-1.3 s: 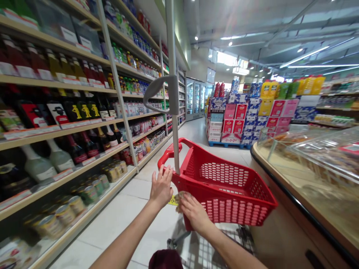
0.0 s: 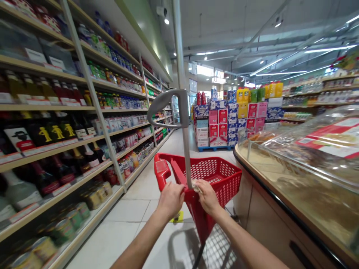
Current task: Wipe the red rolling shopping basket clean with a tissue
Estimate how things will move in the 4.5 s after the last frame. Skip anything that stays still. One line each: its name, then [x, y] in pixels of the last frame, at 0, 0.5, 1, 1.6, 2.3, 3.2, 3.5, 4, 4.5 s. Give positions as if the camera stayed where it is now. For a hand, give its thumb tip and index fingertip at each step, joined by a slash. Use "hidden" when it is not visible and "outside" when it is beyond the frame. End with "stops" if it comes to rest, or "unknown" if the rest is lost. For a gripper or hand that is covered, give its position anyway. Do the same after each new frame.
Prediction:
red rolling shopping basket: [199, 187] [197, 183] [198, 182] [188, 184] [188, 186] [191, 185] stops
crumpled white tissue: [196, 188] [213, 185] [216, 178] [200, 174] [163, 174] [169, 174] [168, 175] [198, 174] [203, 176]
left hand: [182, 192]/[183, 188] [211, 197]/[207, 193] [195, 182]/[188, 172] [198, 183]/[199, 175] [168, 180]/[171, 172] [169, 183]/[172, 174] [175, 181]/[177, 173] [195, 183]/[199, 175] [200, 186]/[204, 177]
right hand: [199, 188]/[192, 183] [218, 191]/[211, 182] [220, 183]/[211, 177] [210, 178]/[206, 172] [209, 179]/[205, 175] [220, 179]/[216, 172] [219, 181]/[214, 173] stops

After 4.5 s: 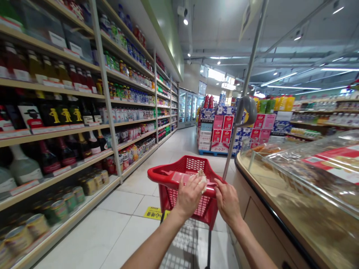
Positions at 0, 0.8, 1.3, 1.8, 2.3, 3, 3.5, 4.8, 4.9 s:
crumpled white tissue: [202, 180] [192, 179] [162, 171] [180, 175] [200, 179] [212, 185] [187, 177] [177, 174] [190, 177]
left hand: [197, 190]/[203, 181] [187, 188]/[192, 180] [167, 181]/[170, 172] [178, 185]/[183, 176] [194, 188]/[201, 180] [208, 193]/[214, 185] [186, 189]/[192, 181] [175, 184]/[180, 175] [181, 188]/[188, 180]
right hand: [217, 189]/[214, 180] [218, 190]/[215, 181] [219, 191]/[215, 183] [221, 189]/[217, 182] [223, 189]/[220, 179] [225, 188]/[226, 175] [223, 191]/[222, 177] [224, 192]/[221, 181] [224, 192]/[221, 180]

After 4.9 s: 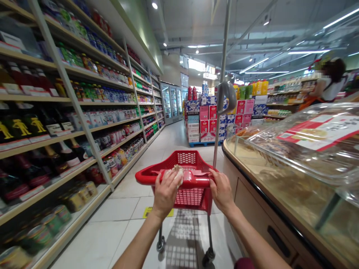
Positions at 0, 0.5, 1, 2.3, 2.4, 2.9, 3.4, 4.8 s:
crumpled white tissue: [178, 173] [164, 172] [174, 171] [163, 172] [144, 173] [173, 173] [174, 172] [207, 173]
left hand: [170, 185]/[176, 176] [167, 181]/[171, 171] [174, 182]/[178, 172] [159, 184]/[164, 173] [152, 181]/[154, 172] [174, 184]/[178, 174] [169, 190]/[166, 172] [181, 187]/[179, 175]
right hand: [212, 181]/[208, 170] [211, 181]/[208, 171] [212, 181]/[208, 172] [212, 182]/[208, 172] [212, 182]/[207, 173] [208, 179]/[206, 170] [173, 184]/[170, 175] [214, 173]/[208, 172]

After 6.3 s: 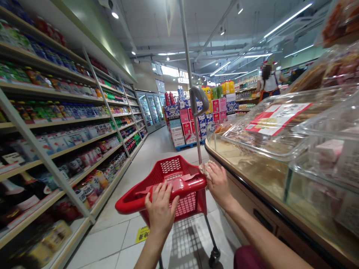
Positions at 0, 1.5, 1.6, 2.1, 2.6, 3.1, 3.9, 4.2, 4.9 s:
crumpled white tissue: [205, 169] [208, 167] [196, 172] [190, 177] [203, 171] [195, 172] [197, 170] [194, 171] [192, 172]
left hand: [175, 197]/[172, 185] [180, 194]/[176, 182] [181, 193]/[177, 182] [182, 194]/[178, 181] [182, 194]/[179, 181] [181, 196]/[180, 182] [172, 200]/[166, 187] [166, 201]/[160, 191] [184, 208]/[177, 204]
right hand: [204, 179]/[199, 171] [207, 178]/[201, 171] [200, 183]/[194, 175] [198, 185]/[191, 178] [204, 182]/[198, 174] [201, 182]/[194, 174] [203, 175]/[197, 168] [197, 182]/[190, 175] [195, 183]/[188, 177]

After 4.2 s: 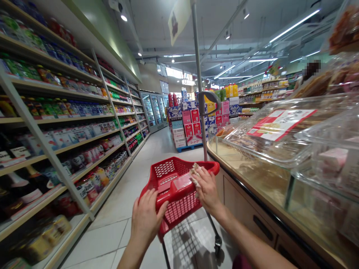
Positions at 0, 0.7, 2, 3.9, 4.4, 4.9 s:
red rolling shopping basket: [175, 192] [171, 190] [169, 203] hidden [167, 233] [169, 233]
crumpled white tissue: [195, 173] [192, 174] [212, 179] [231, 187] [193, 214] [206, 204]
left hand: [165, 200]/[160, 191] [183, 209]/[176, 204] [188, 199]/[183, 198] unknown
right hand: [197, 184]/[190, 176] [195, 184]/[188, 179] [216, 183]/[210, 178] [225, 204]/[221, 192] [202, 215]/[195, 206] [209, 216]/[201, 207]

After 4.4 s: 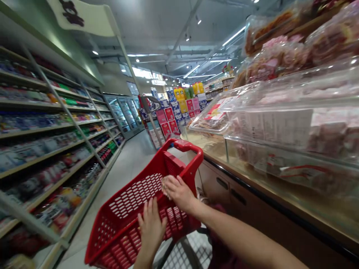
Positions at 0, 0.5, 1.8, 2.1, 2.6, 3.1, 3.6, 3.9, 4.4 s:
crumpled white tissue: [165, 186] [175, 175] [198, 163] [195, 184] [192, 172] [178, 198] [159, 200] [175, 179] [183, 168]
left hand: [160, 216]/[155, 200] [162, 221]/[157, 202] [160, 220]/[157, 201] [160, 222]/[156, 202] [160, 225]/[156, 204] [155, 227]/[150, 208] [150, 236]/[147, 214] [151, 232]/[147, 211] [153, 233]/[148, 212]
right hand: [173, 185]/[167, 180] [178, 183]/[171, 179] [201, 181]/[195, 174] [200, 193]/[193, 186] [199, 190]/[192, 183] [188, 196]/[178, 193] [158, 212]/[151, 210] [178, 185]/[172, 184] [183, 180]/[176, 176]

